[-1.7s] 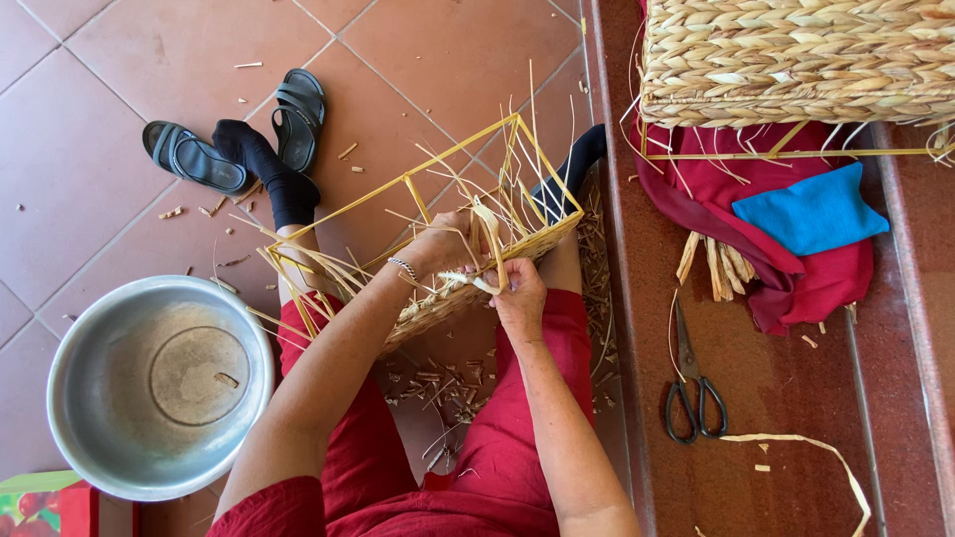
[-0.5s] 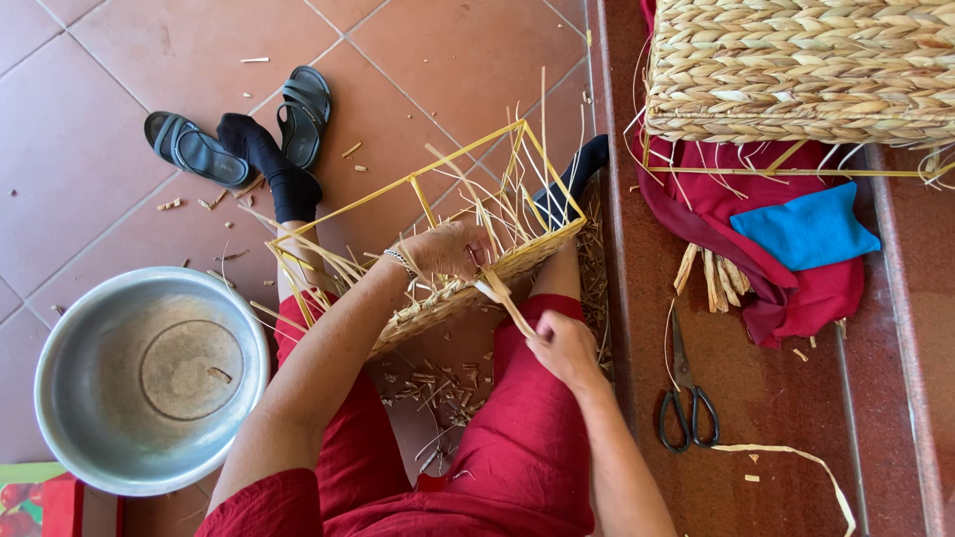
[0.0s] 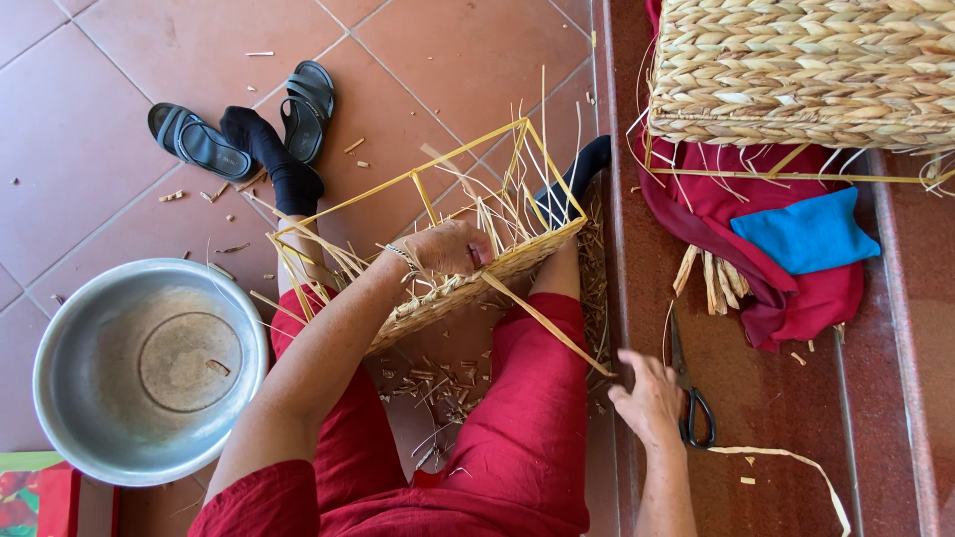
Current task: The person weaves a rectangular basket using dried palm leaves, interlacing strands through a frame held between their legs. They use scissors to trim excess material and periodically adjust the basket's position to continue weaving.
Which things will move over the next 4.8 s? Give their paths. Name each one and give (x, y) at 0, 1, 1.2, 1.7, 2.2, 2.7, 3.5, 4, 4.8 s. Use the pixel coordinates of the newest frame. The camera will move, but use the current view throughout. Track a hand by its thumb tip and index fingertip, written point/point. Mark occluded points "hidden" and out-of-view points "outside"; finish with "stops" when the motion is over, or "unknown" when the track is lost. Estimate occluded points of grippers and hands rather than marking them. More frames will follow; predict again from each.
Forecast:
dried palm leaf weaving strand: (548, 324) (561, 310) (580, 320) (570, 323) (496, 294) (474, 259) (495, 242) (504, 278) (534, 292)
left hand: (465, 271)/(483, 266) (477, 256)/(480, 256) (478, 245)/(480, 245) (472, 241)/(475, 237) (478, 261)/(489, 244) (477, 263)/(476, 244) (488, 263)/(485, 251) (486, 261)/(490, 252) (480, 277)/(483, 266)
right hand: (617, 391)/(623, 351) (590, 317)/(578, 310) (614, 338)/(602, 318) (586, 315)/(575, 312) (498, 268)/(491, 285) (490, 273)/(497, 272) (482, 278)/(492, 270) (518, 296)/(528, 302) (552, 313)/(562, 296)

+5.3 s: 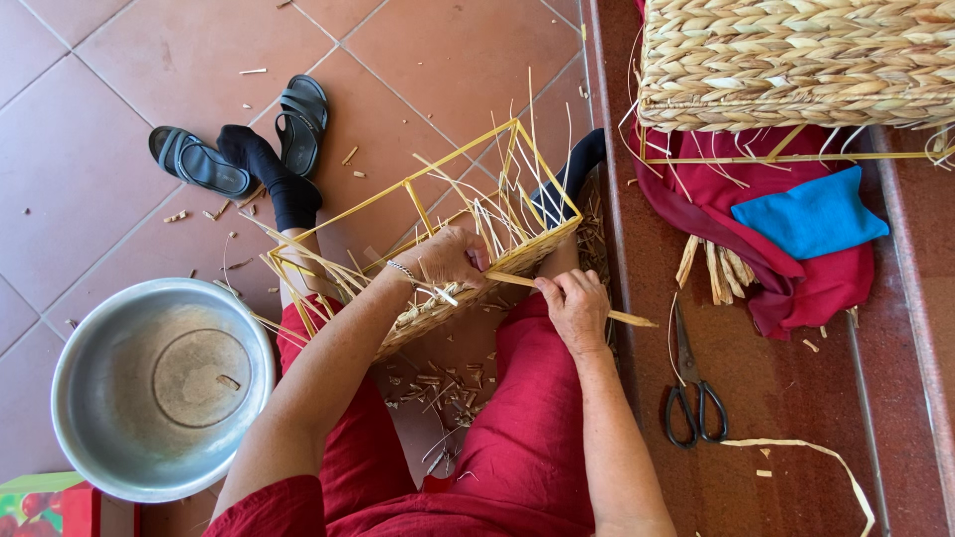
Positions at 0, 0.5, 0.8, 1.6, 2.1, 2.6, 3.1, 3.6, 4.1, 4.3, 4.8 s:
dried palm leaf weaving strand: (567, 295) (560, 326) (583, 295) (475, 252) (470, 243) (482, 231) (486, 237) (492, 259) (556, 296) (538, 280) (572, 299)
left hand: (480, 288)/(481, 273) (485, 270)/(487, 261) (477, 261)/(492, 247) (482, 244)/(489, 236) (491, 244)/(490, 237) (489, 256)/(488, 247) (493, 258)/(490, 250) (481, 246)/(492, 242) (487, 280)/(491, 270) (502, 259)/(493, 265) (494, 250)/(493, 264)
right hand: (535, 281)/(554, 292) (561, 318)/(551, 309) (577, 295)/(566, 285) (523, 252)/(509, 259) (500, 264)/(509, 264) (498, 265)/(506, 268) (498, 266)/(508, 263) (520, 286)/(523, 288) (607, 329)/(618, 321) (538, 299)/(554, 279) (518, 270)/(536, 278)

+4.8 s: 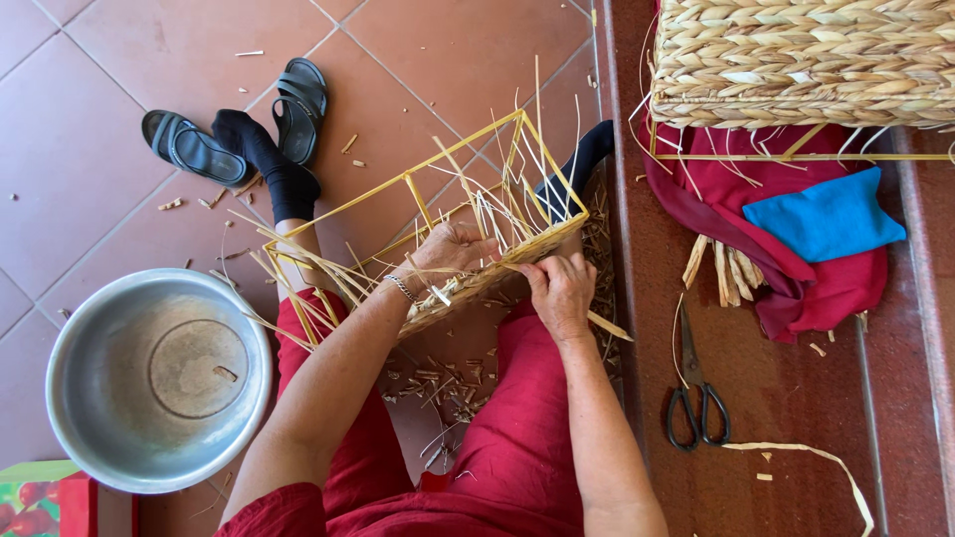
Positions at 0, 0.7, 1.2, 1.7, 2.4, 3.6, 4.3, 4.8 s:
half-woven basket on yellow frame: (428, 239) (452, 235) (453, 253) (429, 312) (405, 324) stops
dried palm leaf weaving strand: (575, 303) (550, 295) (550, 295) (550, 295) (478, 363) (500, 449) (481, 327) (447, 289)
left hand: (495, 247)/(495, 260) (393, 398)/(386, 368) (327, 321)/(331, 317) (256, 329)/(270, 335) (382, 374)/(382, 357) (457, 295)/(459, 288) (466, 284)/(468, 269) (461, 289)/(464, 278)
right hand: (520, 266)/(538, 275) (604, 227)/(631, 203) (586, 214)/(598, 188) (587, 298)/(603, 263) (482, 371)/(493, 375) (493, 412)/(497, 394) (513, 307)/(492, 334) (459, 351)/(458, 322)

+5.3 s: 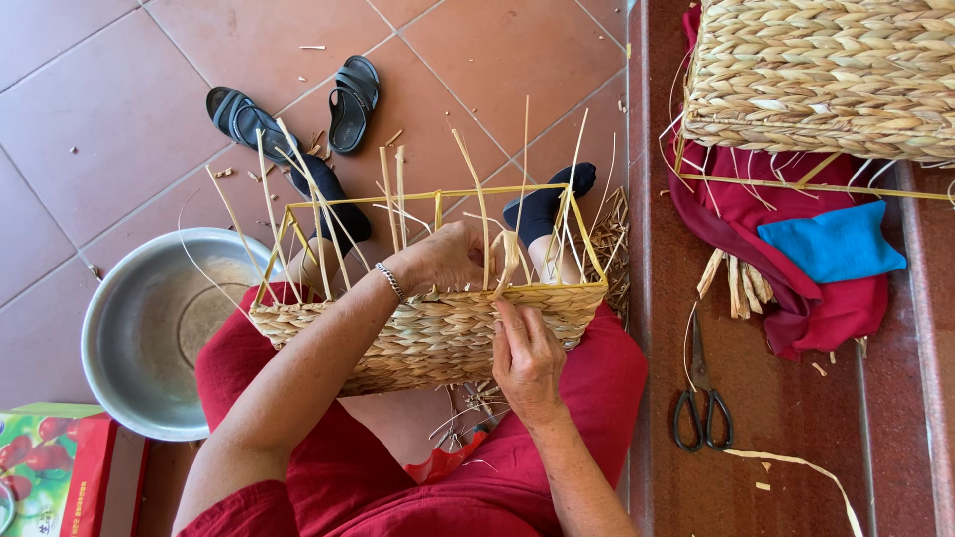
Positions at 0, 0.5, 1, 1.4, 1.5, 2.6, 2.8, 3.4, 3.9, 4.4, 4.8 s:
dried palm leaf weaving strand: (509, 254) (514, 245) (497, 248) (493, 258) (491, 292) (491, 370) (502, 381) (552, 371) (536, 292) (516, 262) (501, 253)
left hand: (490, 288)/(493, 275) (485, 291)/(495, 279) (485, 289)/(492, 278) (489, 271)/(497, 273) (485, 266)/(499, 266) (486, 309)/(484, 275) (490, 307)/(490, 285) (490, 297)/(483, 287) (488, 259)/(495, 236) (500, 258)/(508, 244) (500, 274)/(494, 269)
right hand: (501, 324)/(500, 298) (503, 327)/(498, 303) (501, 304)/(512, 300) (497, 312)/(500, 316) (491, 345)/(491, 347) (490, 335)/(497, 346) (500, 347)/(501, 359) (550, 343)/(542, 339) (551, 311)/(542, 325) (545, 286)/(530, 288) (511, 319)/(510, 296)

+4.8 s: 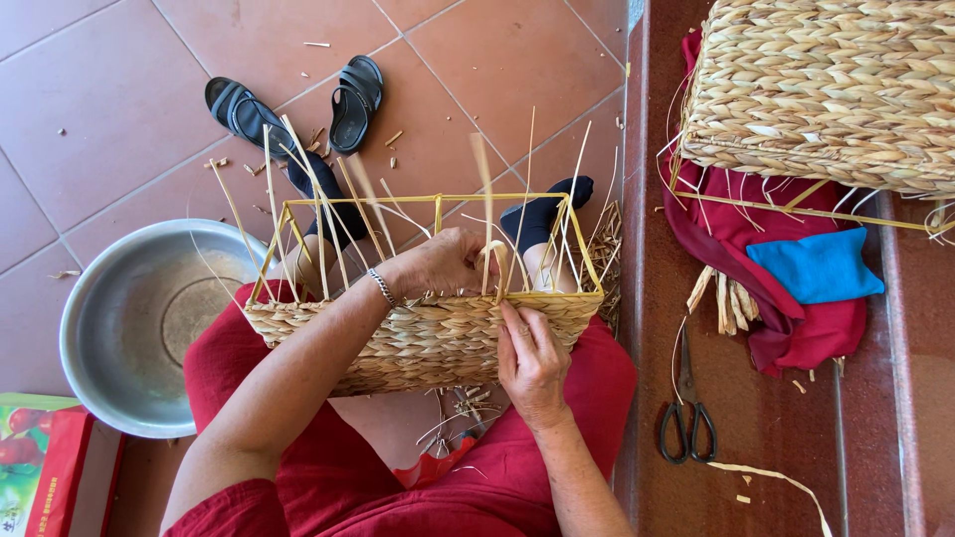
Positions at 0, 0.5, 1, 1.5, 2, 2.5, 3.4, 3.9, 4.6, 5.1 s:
dried palm leaf weaving strand: (497, 260) (505, 272) (507, 268) (500, 265) (491, 274) (515, 354) (523, 370) (500, 368) (489, 364) (562, 364)
left hand: (496, 280)/(489, 275) (493, 293)/(498, 285) (490, 293)/(502, 282) (490, 292)/(486, 283) (497, 277)/(502, 278) (473, 305)/(474, 284) (475, 308)/(468, 278) (502, 405)/(496, 402) (478, 400)/(480, 404) (432, 371)/(433, 362)
right hand: (505, 326)/(506, 302) (507, 335)/(497, 306) (512, 333)/(505, 305) (506, 320)/(508, 305) (510, 320)/(516, 326) (534, 419)/(542, 413) (528, 377)/(524, 373) (512, 400)/(511, 374) (495, 399)/(503, 384) (592, 384)/(584, 371)

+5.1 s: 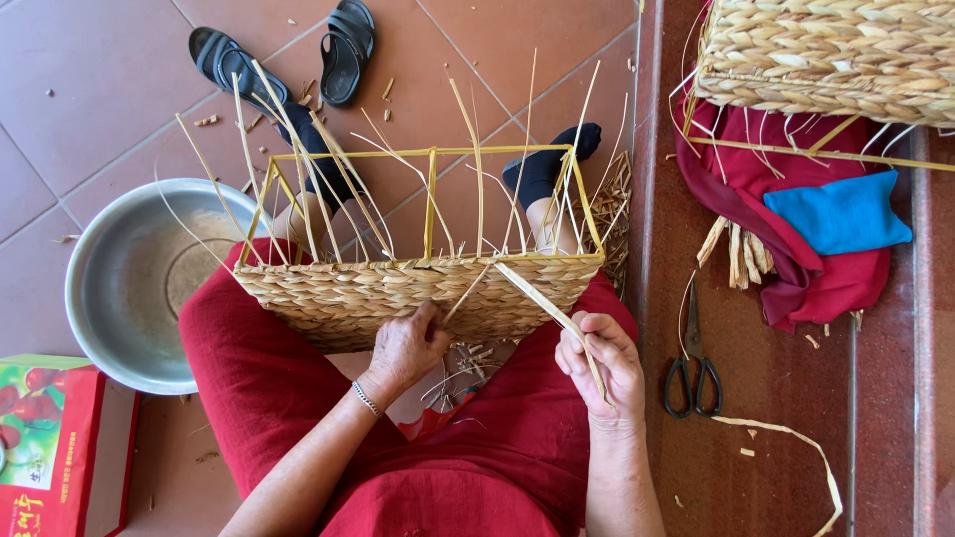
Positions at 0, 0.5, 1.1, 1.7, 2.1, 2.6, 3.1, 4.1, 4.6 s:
dried palm leaf weaving strand: (564, 321) (541, 309) (508, 263) (497, 236) (491, 235) (504, 243) (494, 243) (517, 265) (522, 277)
left hand: (436, 330)/(436, 322) (436, 259)/(446, 236) (491, 240)/(504, 225) (501, 228)/(503, 225) (505, 245)/(513, 236) (503, 263)/(505, 247) (502, 247)/(510, 246) (515, 228)/(517, 239) (511, 226)/(513, 241)
right hand: (595, 340)/(586, 327) (560, 301)/(556, 292) (511, 237)/(524, 224) (521, 278)/(520, 257) (515, 281)/(513, 258) (512, 285)/(513, 267) (513, 266)/(521, 277) (515, 277)/(536, 275) (521, 291)/(523, 288)

